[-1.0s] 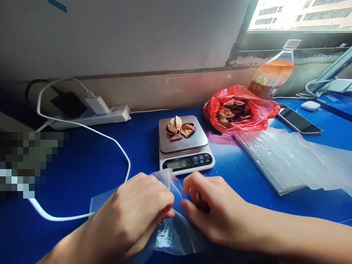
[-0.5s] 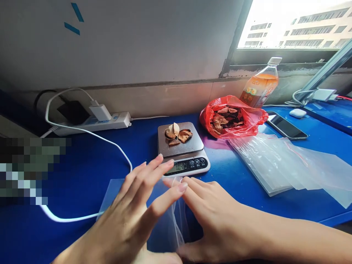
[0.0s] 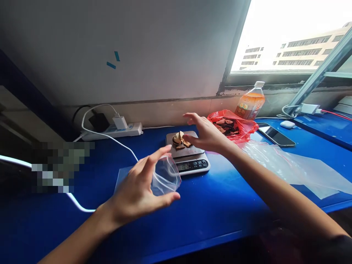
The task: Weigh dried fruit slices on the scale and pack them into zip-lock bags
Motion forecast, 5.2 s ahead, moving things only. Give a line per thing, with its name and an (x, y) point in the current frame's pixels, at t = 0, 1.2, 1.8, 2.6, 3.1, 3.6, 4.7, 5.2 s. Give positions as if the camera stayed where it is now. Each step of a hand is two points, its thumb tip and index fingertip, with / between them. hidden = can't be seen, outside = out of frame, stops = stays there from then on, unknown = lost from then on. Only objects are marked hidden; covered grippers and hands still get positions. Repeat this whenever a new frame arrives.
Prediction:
clear zip-lock bag: (154, 180) (147, 191) (141, 197) (155, 212) (177, 188) (197, 239) (182, 233) (158, 206)
bunch of dried fruit slices: (181, 140) (158, 173) (154, 173) (161, 174) (172, 180) (197, 221) (179, 215) (165, 196)
left hand: (175, 192)/(170, 149) (170, 176)/(155, 140) (172, 178)/(152, 139) (142, 147)/(148, 138) (142, 149)/(145, 138) (159, 172)/(162, 173) (153, 162)/(155, 166) (134, 152)/(135, 157)
right hand: (185, 138)/(183, 120) (182, 148)/(181, 142) (175, 147)/(174, 148) (169, 158)/(173, 161) (187, 146)/(184, 138) (171, 171)/(170, 170) (171, 162)/(164, 160) (186, 149)/(180, 149)

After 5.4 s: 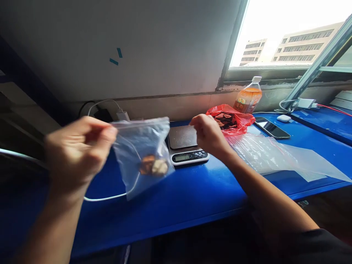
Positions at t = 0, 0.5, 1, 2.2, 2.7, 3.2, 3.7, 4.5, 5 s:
clear zip-lock bag: (143, 153) (139, 124) (153, 144) (142, 140) (145, 138) stops
bunch of dried fruit slices: (153, 166) (144, 135) (154, 148) (144, 145) stops
long dried fruit slice: hidden hidden hidden (219, 119) (188, 139) (183, 137) stops
dried fruit slice: hidden hidden hidden hidden hidden hidden (199, 123) (190, 134) (190, 134)
left hand: (119, 132)/(120, 134) (117, 104)/(120, 108) (150, 130)/(143, 121) (148, 142)/(148, 135) unknown
right hand: (198, 128)/(192, 127) (220, 119)/(215, 104) (300, 133)/(313, 124) (222, 116)/(218, 114) (185, 134)/(181, 133) (218, 123)/(216, 119) (198, 125)/(197, 123) (211, 123)/(209, 124) (225, 117)/(222, 116)

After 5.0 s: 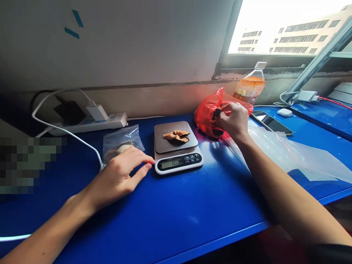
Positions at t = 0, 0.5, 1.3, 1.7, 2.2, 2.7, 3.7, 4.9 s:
clear zip-lock bag: hidden hidden hidden (259, 148) (275, 143) (157, 227) (160, 237) (123, 219)
left hand: (151, 167)/(155, 166) (152, 170)/(157, 168) (144, 157)/(146, 157) (145, 158)/(147, 159) (138, 156)/(143, 156) (156, 172)/(161, 161) (160, 185)/(165, 189) (142, 164)/(140, 162)
right hand: (224, 112)/(220, 111) (235, 108)/(230, 103) (251, 131)/(242, 128) (251, 132)/(251, 133) (260, 110)/(259, 107) (170, 175)/(168, 168) (170, 190)/(179, 179) (166, 192)/(176, 192)

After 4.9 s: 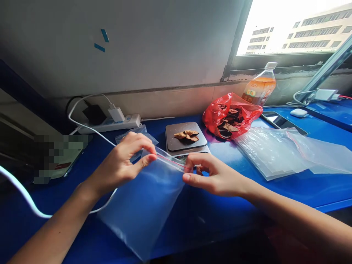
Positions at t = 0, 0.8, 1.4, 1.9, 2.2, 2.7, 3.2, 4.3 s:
clear zip-lock bag: (144, 202) (169, 195) (161, 168) (160, 167) (159, 166) (156, 160) (160, 184) (187, 207)
long dried fruit slice: (183, 136) (183, 136) (182, 137) (189, 132) (169, 155) (161, 172) (166, 200) (196, 221)
dried fruit slice: (191, 133) (191, 133) (191, 135) (196, 129) (178, 156) (165, 169) (176, 183) (201, 203)
left hand: (158, 158)/(156, 156) (187, 228)/(189, 165) (172, 176)/(164, 138) (173, 177)/(164, 140) (175, 179)/(163, 138) (178, 168)/(151, 132) (162, 145)/(157, 149) (169, 160)/(168, 163)
right hand: (179, 182)/(188, 183) (181, 200)/(176, 218) (191, 138)/(189, 133) (202, 132)/(195, 129) (182, 167)/(168, 167) (176, 166)/(177, 171) (189, 148)/(191, 140) (186, 159)/(178, 147)

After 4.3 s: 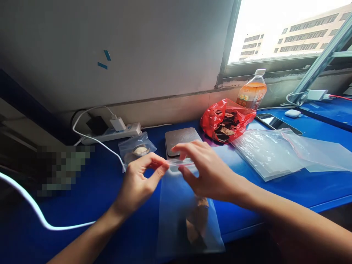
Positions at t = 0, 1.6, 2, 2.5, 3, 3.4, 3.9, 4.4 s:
clear zip-lock bag: (187, 209) (131, 159) (135, 153) stops
long dried fruit slice: (197, 224) (141, 169) (145, 164) hidden hidden hidden hidden hidden
dried fruit slice: (201, 205) (144, 155) (144, 153) hidden hidden hidden hidden hidden
curled dried fruit slice: hidden hidden (240, 115) (185, 137) stops
dark dried fruit slice: hidden hidden hidden hidden hidden (225, 122) (192, 147) (187, 148)
left hand: (168, 165)/(168, 168) (118, 137)/(114, 132) (148, 154)/(146, 145) (150, 158)/(148, 145) (150, 159)/(148, 146) (150, 161)/(150, 148) (150, 162)/(150, 149) (153, 162)/(152, 149)
right hand: (185, 164)/(176, 152) (221, 125)/(222, 129) (245, 113)/(244, 113) (190, 128)/(197, 133) (229, 116)/(229, 122) (229, 125)/(226, 123) (198, 147)/(191, 147) (223, 135)/(221, 136)

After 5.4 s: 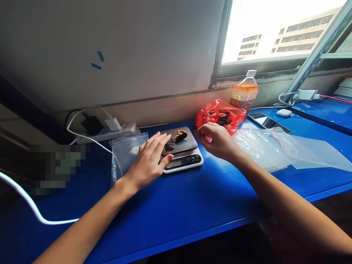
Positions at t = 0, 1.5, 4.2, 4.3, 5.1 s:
pale dried fruit slice: hidden (169, 150) (186, 142) stops
left hand: (170, 154)/(170, 138) (167, 153)/(164, 152) (157, 157)/(160, 155) (159, 158)/(161, 156) (161, 155)/(162, 155)
right hand: (196, 134)/(199, 140) (194, 140)/(193, 129) (252, 118)/(249, 119) (254, 135)/(248, 136) (245, 133)/(240, 134)

